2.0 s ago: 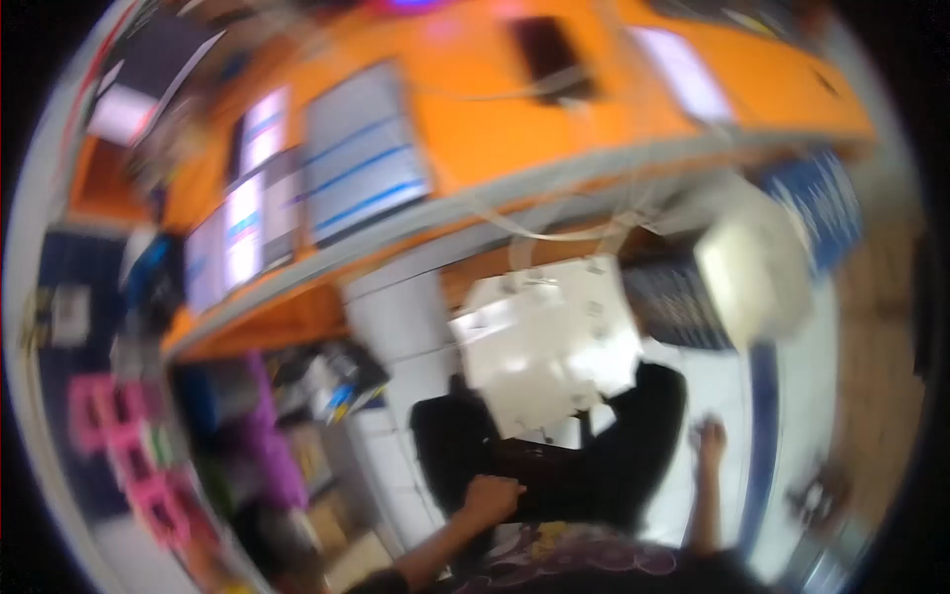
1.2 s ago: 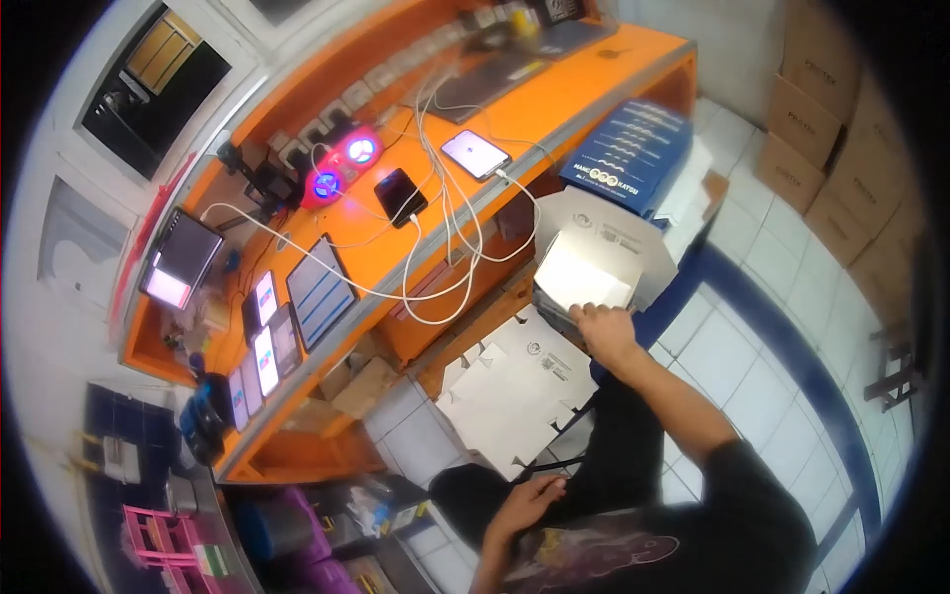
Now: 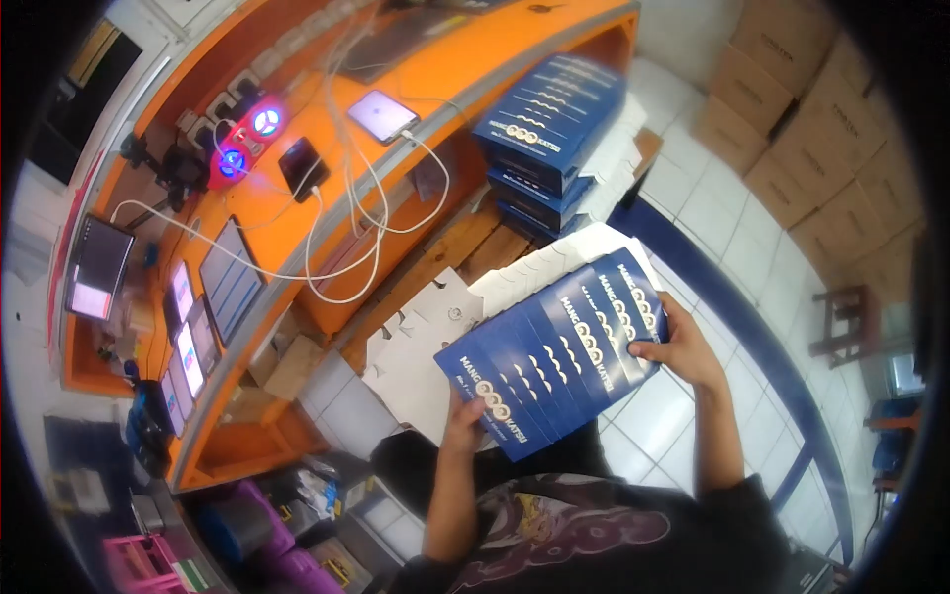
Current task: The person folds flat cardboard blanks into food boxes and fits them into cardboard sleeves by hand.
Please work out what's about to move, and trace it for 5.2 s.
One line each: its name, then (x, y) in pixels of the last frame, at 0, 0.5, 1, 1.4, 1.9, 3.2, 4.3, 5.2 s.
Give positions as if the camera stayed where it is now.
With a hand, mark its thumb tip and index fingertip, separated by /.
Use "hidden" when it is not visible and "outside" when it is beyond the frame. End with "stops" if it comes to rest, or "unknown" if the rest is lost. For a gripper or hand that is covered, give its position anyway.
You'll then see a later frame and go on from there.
stack of nested blue food boxes: (552, 349) (551, 345) (483, 342) (463, 352) (507, 396) (494, 438) (469, 430) (471, 432)
left hand: (476, 401)/(480, 357) (473, 377)/(494, 358) (435, 411)/(457, 380) (445, 429)/(462, 406) (417, 407)/(391, 381) (448, 426)/(452, 423) (458, 433)/(406, 404) (477, 433)/(405, 411)
right hand: (630, 347)/(635, 298) (620, 296)/(635, 253) (506, 459)/(542, 398) (477, 423)/(525, 373) (574, 463)/(568, 377) (578, 478)/(558, 420) (538, 475)/(497, 425) (531, 469)/(496, 423)

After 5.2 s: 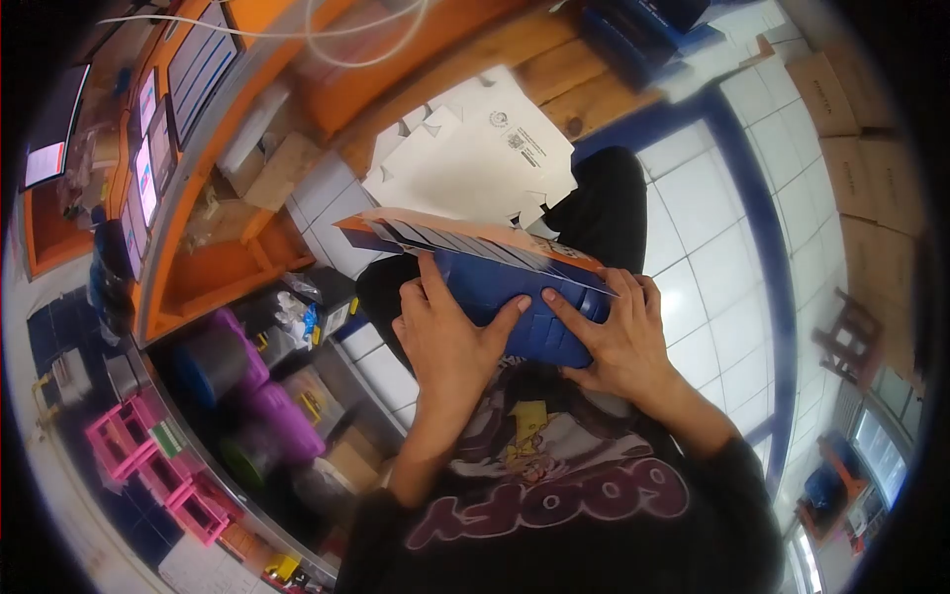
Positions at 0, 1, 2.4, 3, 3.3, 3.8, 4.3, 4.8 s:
stack of nested blue food boxes: (505, 297) (576, 239) (612, 239) (603, 242) (587, 247) (590, 245) (599, 244) (670, 216)
left hand: (520, 305)/(422, 254) (442, 306)/(453, 255) (592, 313)/(532, 288) (548, 309)/(544, 286) (513, 301)/(521, 287) (508, 293)/(517, 280) (498, 284)/(522, 276) (543, 339)/(487, 234)
right hand: (571, 367)/(550, 297) (644, 322)/(642, 247) (657, 314)/(641, 304) (682, 291)/(665, 293) (674, 250)/(660, 247) (669, 249)/(651, 254) (669, 257)/(654, 251) (707, 251)/(688, 231)

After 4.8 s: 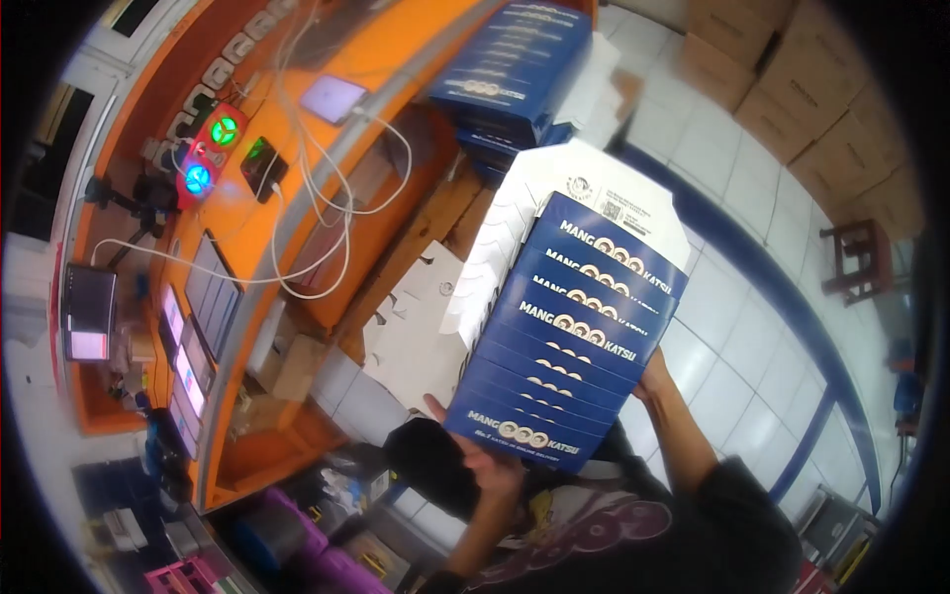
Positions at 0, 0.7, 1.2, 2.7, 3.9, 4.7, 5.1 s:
stack of nested blue food boxes: (567, 324) (563, 248) (517, 34) (536, 47) (553, 47) (542, 41) (537, 38)
left hand: (471, 451)/(437, 394) (448, 412)/(405, 345) (436, 420)/(410, 392) (570, 95)/(534, 34) (566, 99)/(533, 41) (566, 96)/(526, 37) (523, 151)/(473, 101)
right hand: (627, 324)/(609, 315) (642, 264)/(624, 255) (578, 35)/(568, 39) (595, 102)/(591, 107) (583, 181)/(584, 184) (642, 75)/(644, 64) (643, 124)/(640, 116)

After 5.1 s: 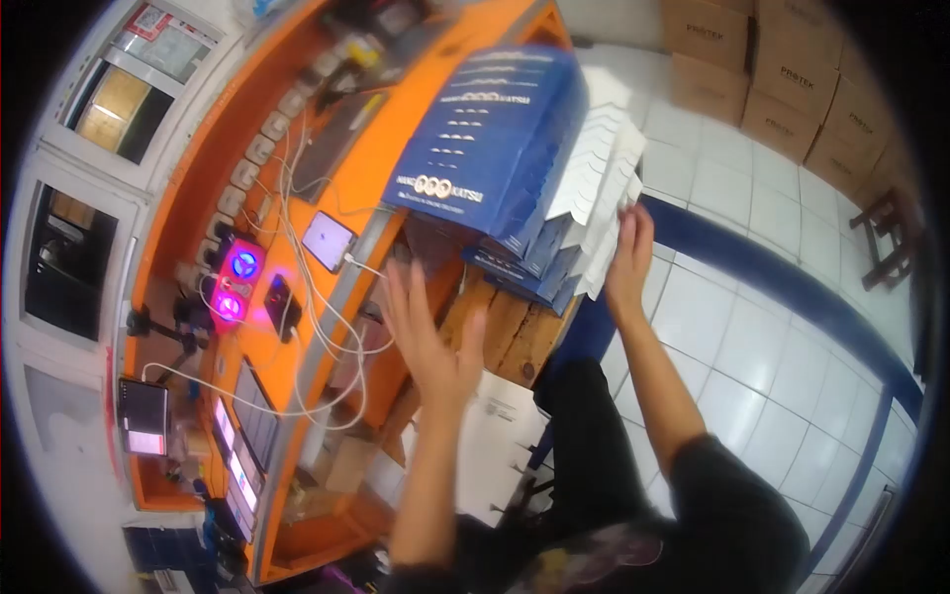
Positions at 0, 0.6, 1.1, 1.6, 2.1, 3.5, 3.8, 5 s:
blue and white cardboard box blank: (490, 445) (490, 445) (469, 444) (455, 472) (421, 511) (401, 534) (391, 511) (461, 485)
left hand: (479, 314)/(420, 274) (476, 509)/(472, 512) (467, 514)/(458, 512) (426, 525)/(416, 519) (385, 535)/(375, 537) (388, 557)/(381, 556) (413, 557)/(405, 556) (470, 540)/(466, 535)
right hand: (620, 224)/(620, 210) (521, 489)/(489, 468) (507, 497)/(494, 481) (453, 483)/(456, 476) (415, 501)/(433, 495) (408, 533)/(409, 525) (413, 538)/(415, 536) (509, 478)/(516, 481)

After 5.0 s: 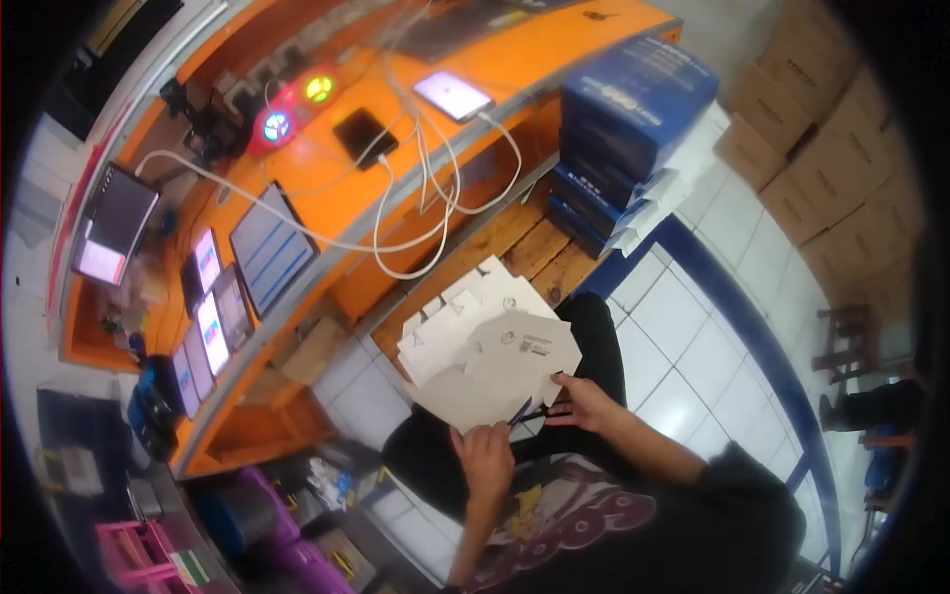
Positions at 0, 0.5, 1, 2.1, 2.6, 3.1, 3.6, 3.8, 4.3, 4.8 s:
blue and white cardboard box blank: (497, 374) (484, 377) (482, 376) (493, 403) (482, 406) (469, 387) (448, 388) (450, 385) (490, 391) (471, 407)
left hand: (504, 434)/(503, 427) (508, 436)/(506, 428) (507, 436)/(503, 426) (436, 430)/(457, 409) (462, 424)/(465, 416) (459, 443)/(449, 421) (451, 434)/(434, 413) (457, 437)/(427, 411) (439, 431)/(422, 423) (455, 429)/(438, 420)
right hand: (553, 374)/(546, 383) (531, 403)/(527, 410) (516, 410)/(519, 397) (545, 372)/(524, 371) (502, 420)/(511, 411) (473, 383)/(466, 379) (453, 396)/(441, 401) (448, 413)/(434, 407) (447, 440)/(439, 430) (460, 434)/(455, 405)

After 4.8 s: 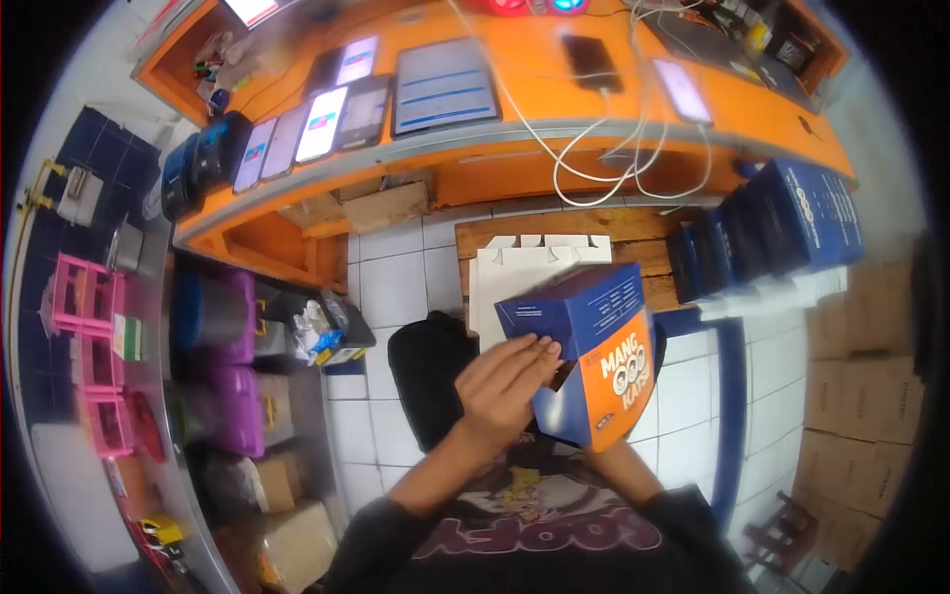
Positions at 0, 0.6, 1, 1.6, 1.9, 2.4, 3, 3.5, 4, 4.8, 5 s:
blue and white cardboard box blank: (582, 353) (556, 344) (582, 344) (591, 356) (682, 282) (671, 268) stops
blue and white cardboard box blank: (517, 275) (517, 275) (517, 275) (517, 275) (517, 275) (517, 275) (554, 305) (570, 315) (593, 330) (536, 330) (545, 345)
left hand: (551, 364)/(550, 346) (494, 330)/(505, 323) (507, 346)/(522, 346) (534, 386)/(516, 348) (532, 377)/(509, 339) (508, 381)/(499, 370) (466, 352)/(471, 351) unknown
right hand: (539, 371)/(551, 341) (548, 431)/(547, 390) (601, 418)/(633, 343) (608, 416)/(617, 380) (650, 337)/(681, 317) (592, 352)/(611, 328) (527, 364)/(530, 349) unknown

